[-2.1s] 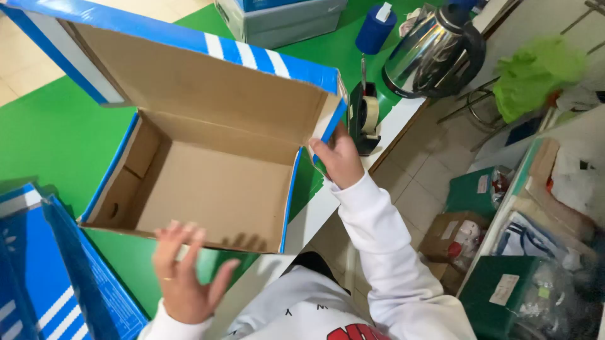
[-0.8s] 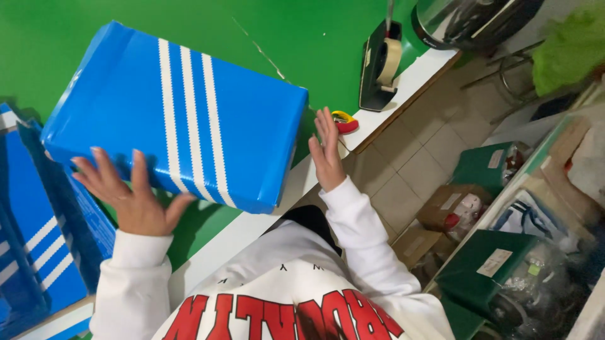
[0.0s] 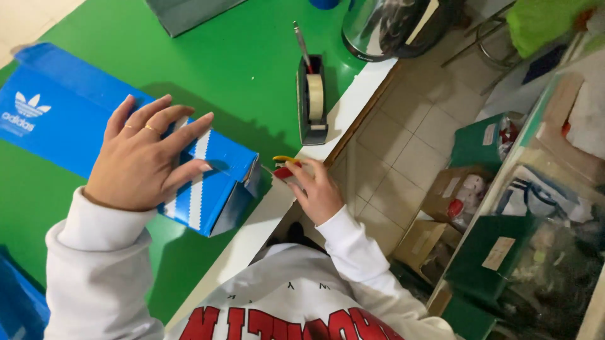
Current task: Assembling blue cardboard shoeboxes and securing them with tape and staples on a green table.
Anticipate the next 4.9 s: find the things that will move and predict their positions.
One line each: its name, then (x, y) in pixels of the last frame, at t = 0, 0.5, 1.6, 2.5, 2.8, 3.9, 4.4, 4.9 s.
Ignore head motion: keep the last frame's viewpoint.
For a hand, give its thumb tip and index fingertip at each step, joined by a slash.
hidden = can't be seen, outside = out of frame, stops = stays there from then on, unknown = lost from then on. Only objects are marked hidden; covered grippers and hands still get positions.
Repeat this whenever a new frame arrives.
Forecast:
blue Adidas shoebox: (123, 142) (128, 139) (148, 127) (138, 124) (130, 127) (116, 125) (115, 128) (106, 119)
small red and yellow stapler: (285, 167) (262, 129) stops
left hand: (212, 166)/(210, 114) (222, 152)/(215, 128) (259, 188)/(258, 163) (230, 191)/(237, 172) (245, 193)/(232, 175) (223, 181)/(217, 181) (220, 180)/(215, 183) (225, 177)/(218, 179)
right hand: (291, 183)/(288, 161) (268, 157)/(268, 127) (259, 196)/(278, 142) (264, 190)/(265, 159) (259, 197)/(260, 162) (326, 130)/(325, 127) (313, 131)/(310, 129) (321, 142)/(320, 139)

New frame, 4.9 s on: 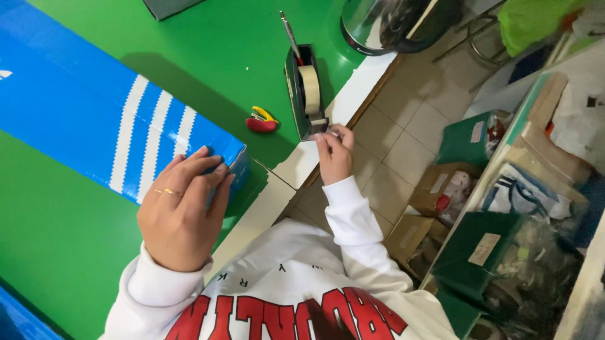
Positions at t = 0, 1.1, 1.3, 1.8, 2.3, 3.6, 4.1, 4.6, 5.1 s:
blue Adidas shoebox: (99, 109) (95, 116) (93, 116) (90, 117) (91, 116) (104, 119) stops
black tape dispenser: (306, 92) (296, 96) (296, 96) (296, 96) (296, 96) (296, 96) (296, 96) (297, 92) (293, 97)
strip of clear tape: (321, 133) (233, 165) (232, 163) (225, 164) (224, 163) (232, 155) stops
strip of clear tape: hidden hidden hidden hidden hidden (302, 125) (307, 130) (318, 130) (259, 175)
right hand: (318, 139)/(317, 136) (243, 160)/(248, 177) (241, 161)/(257, 182) (241, 172)/(239, 162) (240, 181)/(211, 159) (306, 124)/(304, 121) (316, 136)/(308, 135) (323, 134)/(322, 132) (269, 176)/(265, 179)

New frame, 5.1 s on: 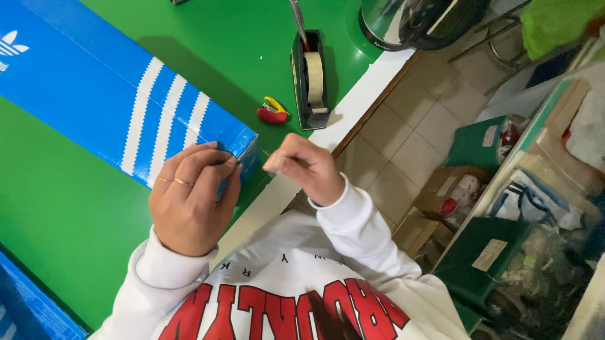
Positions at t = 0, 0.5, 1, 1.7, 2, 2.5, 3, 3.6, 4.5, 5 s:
blue Adidas shoebox: (113, 94) (113, 93) (115, 90) (115, 95) (107, 94) (93, 93) (86, 99) (86, 97) (125, 91) (94, 89)
strip of clear tape: (268, 161) (237, 159) (240, 153) (238, 159) (242, 163) hidden hidden hidden hidden hidden
strip of clear tape: hidden hidden hidden hidden hidden hidden (312, 113) (314, 124) (293, 72) (250, 97)
left hand: (233, 166)/(230, 166) (231, 167)/(228, 167) (239, 185)/(240, 156) (237, 184)/(233, 148) (231, 165)/(227, 145) (226, 159)/(228, 147) (232, 166)/(230, 154) (229, 167)/(228, 151) (221, 173)/(215, 161) (205, 173)/(194, 148)
right hand: (278, 163)/(274, 166) (247, 159)/(249, 165) (247, 154)/(245, 162) (241, 159)/(254, 172) (250, 172)/(268, 178) (318, 106)/(318, 106) (319, 112)/(318, 111) (318, 125)/(312, 128) (302, 79)/(293, 83) (265, 98)/(258, 110)

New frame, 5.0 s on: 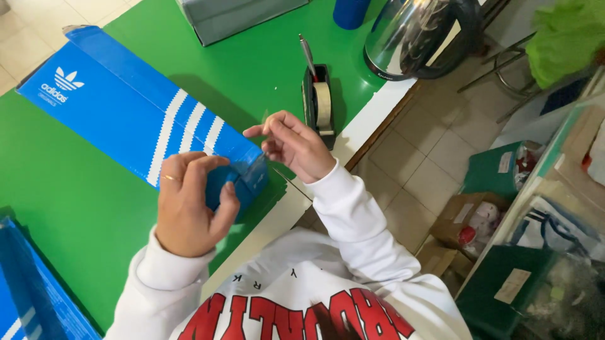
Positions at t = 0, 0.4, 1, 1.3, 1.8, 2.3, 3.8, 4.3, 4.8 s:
strip of clear tape: (264, 121) (260, 162) (256, 176) (254, 175) (257, 173) hidden hidden hidden hidden
strip of clear tape: hidden hidden hidden hidden hidden (329, 133) (333, 149) (249, 171) (249, 175)
left hand: (224, 186)/(216, 163) (217, 172)/(236, 136) (221, 171)/(241, 133) (224, 170)/(243, 134) (258, 176)/(240, 136) (250, 159)/(239, 140) (237, 146)/(241, 136) (231, 152)/(239, 137) (238, 154)/(239, 137)
right hand: (277, 122)/(271, 132) (274, 159)/(270, 166) (267, 171)/(264, 177) (260, 169)/(262, 177) (259, 186)/(274, 194) (338, 140)/(341, 133) (336, 151)/(333, 150) (256, 171)/(253, 181) (256, 169)/(254, 178)

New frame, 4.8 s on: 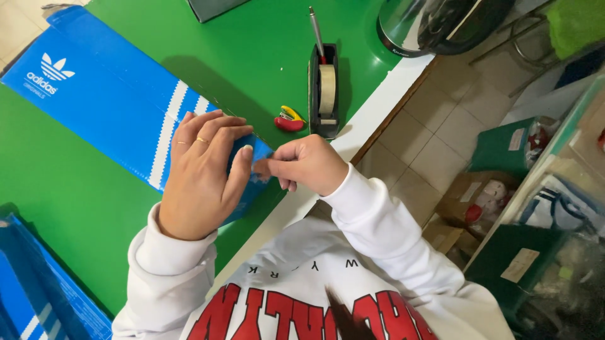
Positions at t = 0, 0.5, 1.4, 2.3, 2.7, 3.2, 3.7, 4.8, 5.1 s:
blue Adidas shoebox: (130, 109) (134, 108) (137, 101) (134, 92) (125, 90) (127, 91) (128, 89) (134, 85) (142, 84)
strip of clear tape: hidden hidden hidden (321, 109) (323, 112) (322, 124) (317, 133) (351, 138) (346, 145)
left hand: (247, 151)/(247, 132) (256, 155)/(247, 134) (267, 106)/(253, 100) (269, 124)/(258, 116) (270, 119)/(261, 111) (272, 119)/(259, 111) (274, 120)/(264, 111) (276, 124)/(266, 112) (278, 124)/(266, 112)
right hand: (265, 164)/(262, 173) (263, 179)/(283, 190) (320, 114)/(319, 118) (324, 115)/(320, 111) (328, 129)/(323, 130) (332, 143)/(321, 143) (317, 136)/(309, 146) (353, 139)/(352, 153) (346, 150)/(350, 164)

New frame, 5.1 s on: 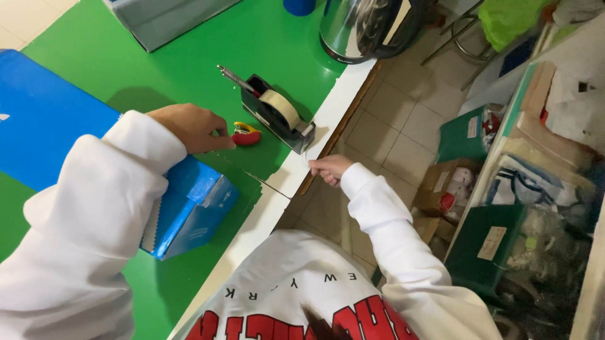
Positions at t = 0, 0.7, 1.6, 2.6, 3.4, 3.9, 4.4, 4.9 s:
blue Adidas shoebox: (85, 134) (72, 148) (53, 158) (62, 159) (75, 156) (73, 157) (72, 159) (67, 163)
strip of clear tape: (308, 156) (254, 190) (211, 180) (202, 194) (205, 194) (205, 197) (215, 206) (214, 212)
left hand: (232, 148)/(221, 139) (215, 182)/(215, 170) (199, 184)/(194, 175) (187, 186)/(188, 183) (193, 188)/(191, 186) (194, 192)/(165, 192) (222, 249)/(210, 182) (223, 249)/(194, 180)
right hand: (309, 161)/(316, 174) (280, 209)/(299, 203) (226, 172)/(234, 189) (216, 193)/(225, 206) (214, 197)/(231, 210) (212, 198)/(232, 210) (213, 196)/(216, 205) (215, 208)/(219, 215)

